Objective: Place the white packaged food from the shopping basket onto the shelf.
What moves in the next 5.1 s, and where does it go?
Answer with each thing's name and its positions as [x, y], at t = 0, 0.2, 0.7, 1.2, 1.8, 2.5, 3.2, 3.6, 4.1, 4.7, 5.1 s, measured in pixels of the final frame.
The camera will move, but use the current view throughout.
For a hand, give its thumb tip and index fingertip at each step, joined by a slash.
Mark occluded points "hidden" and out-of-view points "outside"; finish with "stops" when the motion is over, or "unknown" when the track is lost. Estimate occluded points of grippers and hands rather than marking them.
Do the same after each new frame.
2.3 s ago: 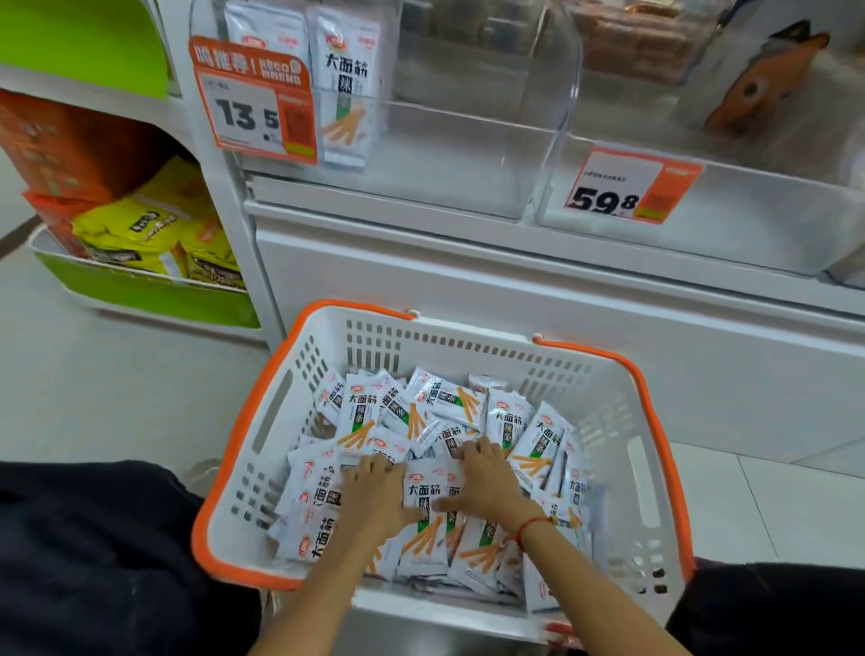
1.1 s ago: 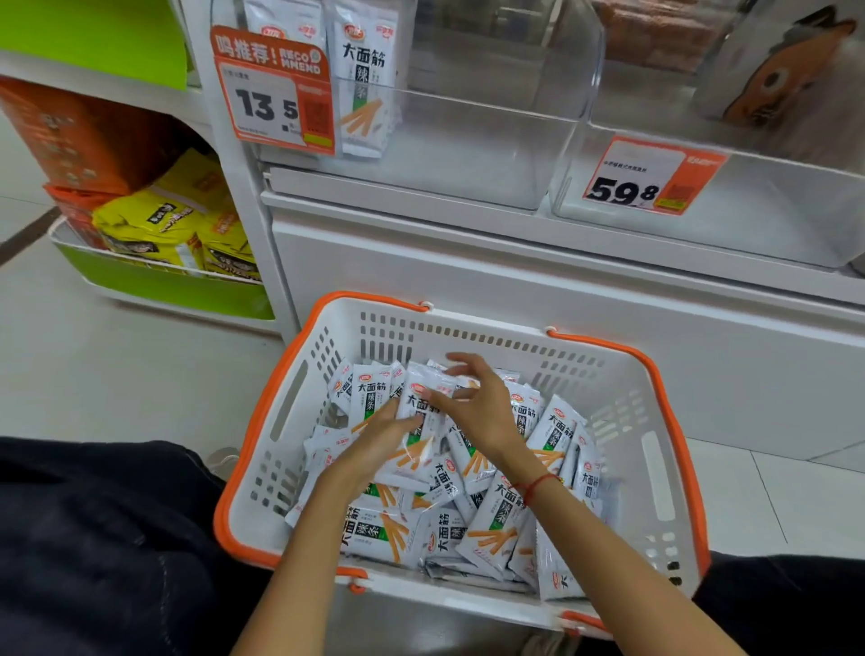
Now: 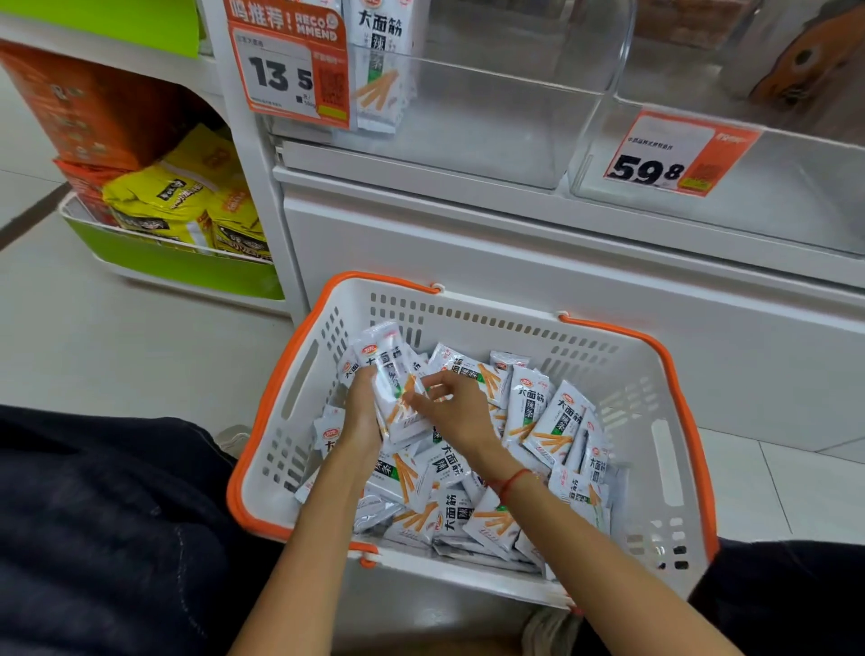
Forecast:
stack of white snack packets: [392, 384] [371, 380] [351, 372] [416, 369] [428, 340] outside [381, 39] [380, 65] [386, 70] [379, 61] [373, 62]
left hand: [379, 366]/[394, 368] [379, 373]/[386, 366] [353, 363]/[360, 351] [396, 367]/[404, 362] [421, 331]/[427, 325] [419, 11]/outside [371, 12]/outside [364, 27]/outside [373, 33]/outside [367, 43]/outside outside
right hand: [406, 389]/[417, 384] [400, 383]/[407, 382] [404, 472]/[410, 444] [438, 372]/[438, 355] [425, 355]/[424, 343] outside [393, 60]/[396, 36] [387, 68]/[392, 61] [397, 97]/[396, 97] [374, 79]/[387, 88] [431, 5]/[423, 5]

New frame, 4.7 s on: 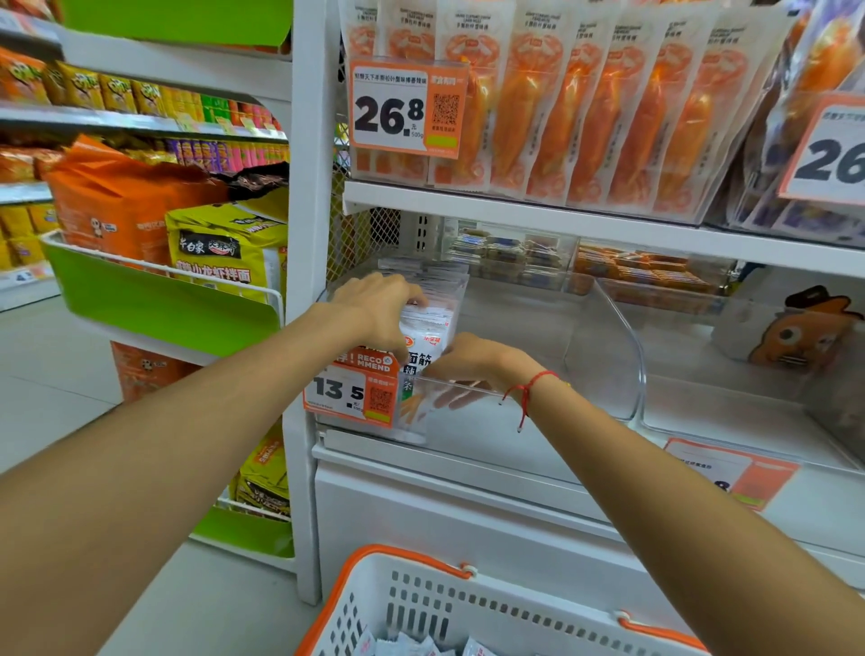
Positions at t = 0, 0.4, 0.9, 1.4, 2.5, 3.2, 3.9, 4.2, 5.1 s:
left hand: [412, 358]/[427, 295] [427, 319]/[443, 307] outside outside outside outside outside outside outside
right hand: [415, 381]/[425, 379] [472, 361]/[465, 362] outside outside outside outside outside outside outside

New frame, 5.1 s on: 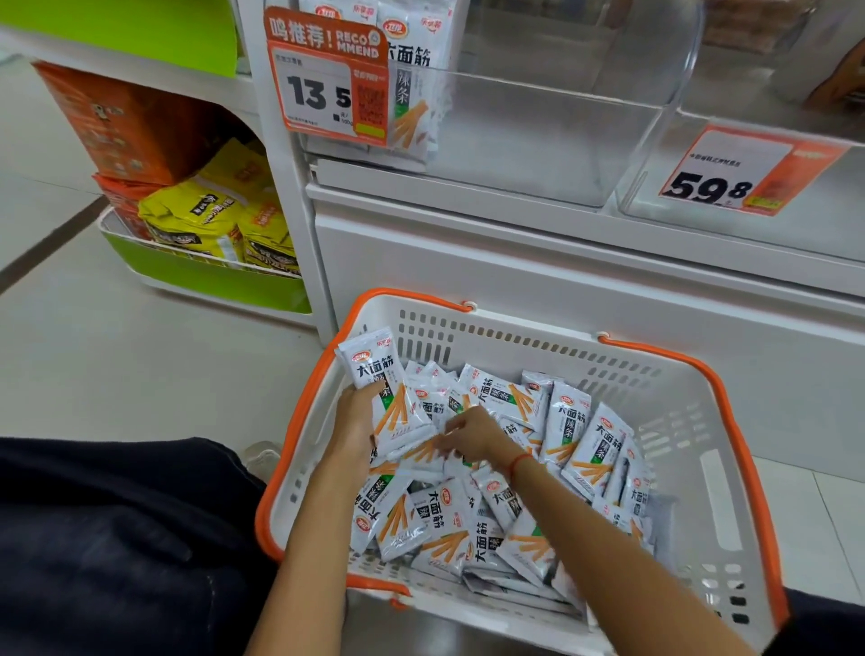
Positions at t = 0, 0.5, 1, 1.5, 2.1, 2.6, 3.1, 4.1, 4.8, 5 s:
stack of white snack packets: [384, 390] [446, 421] [457, 395] [513, 248] outside [511, 36] [491, 44] [497, 23] stops
left hand: [380, 383]/[388, 377] [424, 410]/[440, 410] [456, 381]/[452, 387] [530, 282]/[536, 217] [505, 7]/outside outside outside [496, 1]/outside outside outside
right hand: [434, 443]/[444, 452] [465, 426]/[474, 438] [463, 401]/[472, 378] [514, 271]/[525, 218] [518, 26]/outside [507, 63]/[525, 12] [491, 60]/[517, 20] [514, 101]/[481, 84] outside/[513, 11] [555, 14]/[541, 16]

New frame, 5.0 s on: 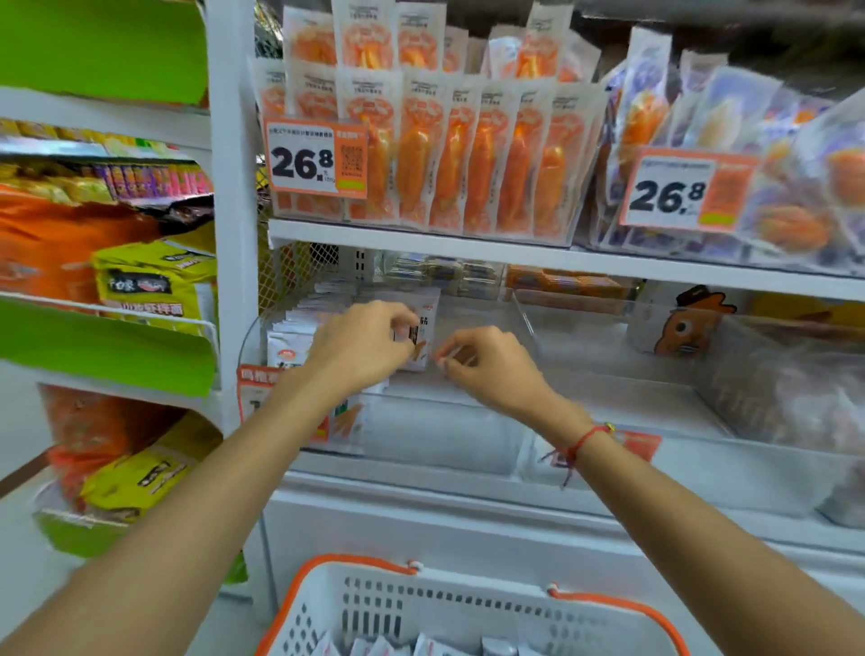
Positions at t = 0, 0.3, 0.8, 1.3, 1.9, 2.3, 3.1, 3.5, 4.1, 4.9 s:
left hand: [406, 336]/[424, 319] [411, 473]/[425, 464] outside outside outside outside outside outside outside outside
right hand: [442, 361]/[432, 366] [478, 503]/[463, 505] outside outside outside outside outside outside outside outside

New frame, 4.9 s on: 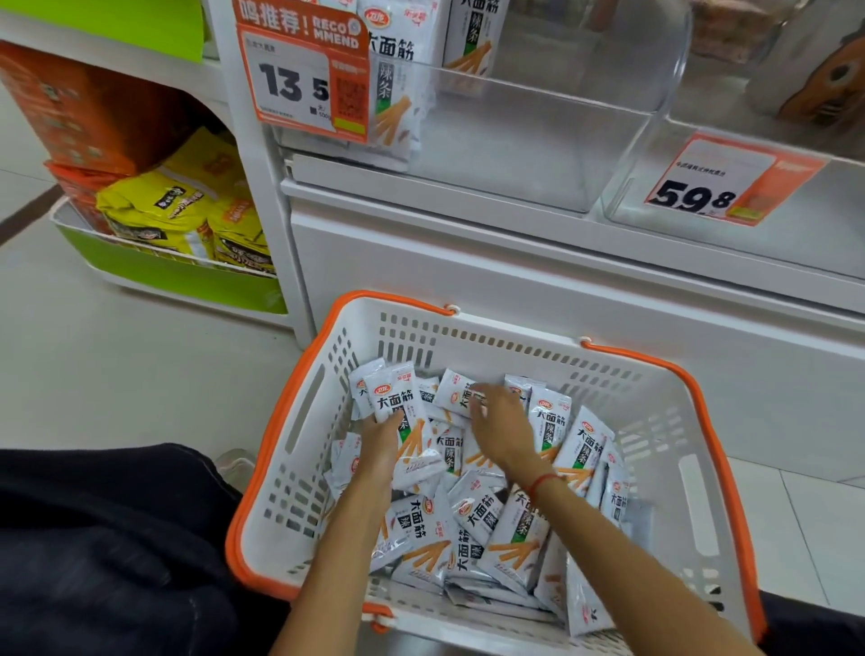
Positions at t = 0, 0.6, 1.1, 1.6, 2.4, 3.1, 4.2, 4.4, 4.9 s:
stack of white snack packets: [404, 423] [394, 423] [437, 415] [448, 395] [499, 160] [493, 38] [469, 56] [472, 53] [475, 47]
left hand: [402, 414]/[406, 409] [388, 416]/[404, 412] [411, 408]/[430, 413] [445, 385]/[454, 395] [515, 148]/[556, 29] outside [466, 5]/[478, 4] [464, 9]/outside [463, 17]/outside
right hand: [469, 395]/[468, 388] [475, 457]/[503, 452] [440, 425]/[472, 439] [450, 406]/[446, 395] [566, 148]/[612, 33] [502, 9]/outside [477, 70]/[478, 71] [485, 78]/[470, 87] [501, 54]/[481, 59]

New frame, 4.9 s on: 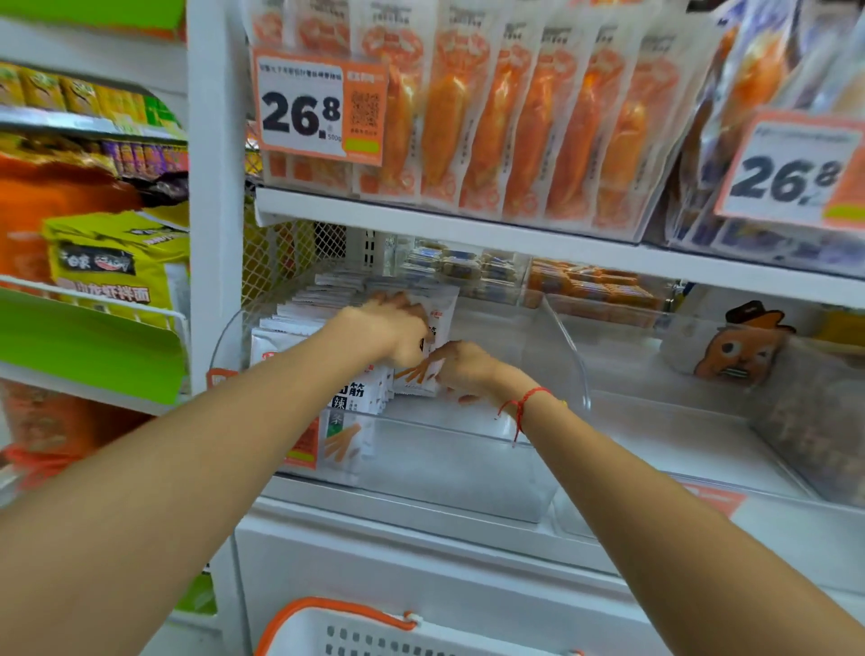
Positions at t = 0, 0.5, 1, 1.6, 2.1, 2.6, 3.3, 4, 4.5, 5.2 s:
stack of white snack packets: hidden hidden hidden hidden outside outside outside outside outside [432, 506]
left hand: [409, 347]/[429, 328] [401, 421]/[434, 398] outside outside outside outside outside outside outside [426, 532]/[418, 461]
right hand: [444, 370]/[429, 367] [455, 483]/[452, 485] outside outside outside outside outside outside outside [459, 540]/[467, 482]

